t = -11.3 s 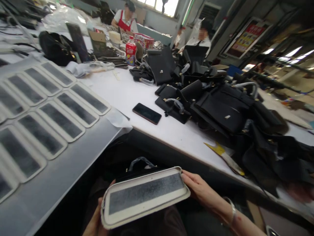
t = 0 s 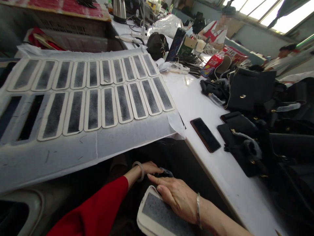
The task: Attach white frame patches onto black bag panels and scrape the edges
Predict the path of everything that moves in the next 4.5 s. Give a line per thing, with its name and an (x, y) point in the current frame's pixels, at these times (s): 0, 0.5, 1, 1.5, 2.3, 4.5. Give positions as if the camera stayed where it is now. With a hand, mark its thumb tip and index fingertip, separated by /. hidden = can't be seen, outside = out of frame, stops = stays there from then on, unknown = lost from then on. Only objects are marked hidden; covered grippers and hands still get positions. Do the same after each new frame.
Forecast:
black bag with white-framed patch: (164, 218) (173, 225) (175, 228) (175, 231) (187, 234) (196, 230)
right hand: (157, 186)/(148, 176) (168, 196)/(157, 177) (187, 212)/(174, 188) (185, 209)/(173, 187) (187, 210)/(175, 186) unknown

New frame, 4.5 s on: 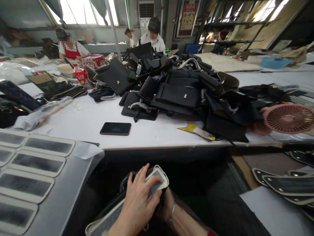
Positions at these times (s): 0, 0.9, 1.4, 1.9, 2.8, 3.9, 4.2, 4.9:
black bag with white-framed patch: (129, 205) (133, 201) (129, 202) (122, 209) (124, 212) (125, 216) (126, 208) (124, 213)
left hand: (154, 191)/(160, 183) (155, 194)/(164, 179) (153, 197)/(164, 180) (151, 196)/(157, 176) (151, 196)/(153, 191) (138, 208)/(143, 208) (126, 225)/(128, 231) outside

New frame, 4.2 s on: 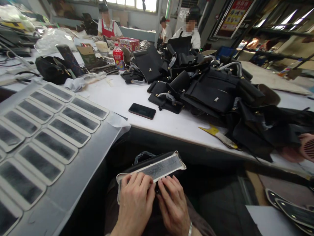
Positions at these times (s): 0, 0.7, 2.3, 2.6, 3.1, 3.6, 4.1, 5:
black bag with white-framed patch: (151, 172) (150, 175) (159, 170) (159, 171) (159, 169) (164, 167) (159, 172) (162, 169)
yellow notched scraper: (218, 136) (218, 136) (218, 136) (218, 136) (218, 136) (218, 136) (215, 133) (191, 182)
left hand: (152, 183)/(153, 188) (125, 197)/(119, 185) (158, 174)/(161, 152) (180, 179)/(190, 158) (177, 173)/(191, 158) (178, 173)/(193, 158) (179, 175)/(190, 159) (178, 171)/(188, 159)
right hand: (165, 197)/(159, 183) (143, 210)/(133, 197) (190, 163)/(184, 164) unknown

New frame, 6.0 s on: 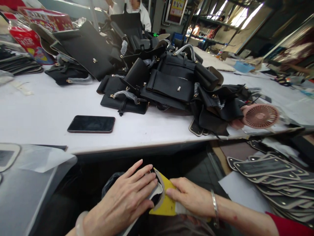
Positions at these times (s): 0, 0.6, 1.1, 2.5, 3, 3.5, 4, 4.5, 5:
black bag with white-framed patch: (128, 211) (120, 208) (112, 213) (126, 219) (130, 213) (130, 215) (128, 215) (135, 204) (135, 207)
yellow notched scraper: (168, 200) (165, 203) (160, 206) (165, 180) (149, 165) (148, 166) (164, 166) (156, 165) (158, 169)
left hand: (151, 203)/(161, 184) (145, 194)/(157, 184) (146, 197)/(155, 187) (147, 172)/(153, 171) (148, 176)/(152, 178) (147, 173)/(152, 180) (145, 175)/(142, 157) (145, 173)/(149, 158) (145, 175)/(151, 164)
right hand: (165, 193)/(169, 199) (158, 190)/(161, 198) (151, 190)/(154, 201) (158, 179)/(152, 172) (147, 162)/(140, 178) (142, 167)/(144, 173) (166, 173)/(166, 171) (143, 163)/(152, 155) (143, 165)/(154, 161)

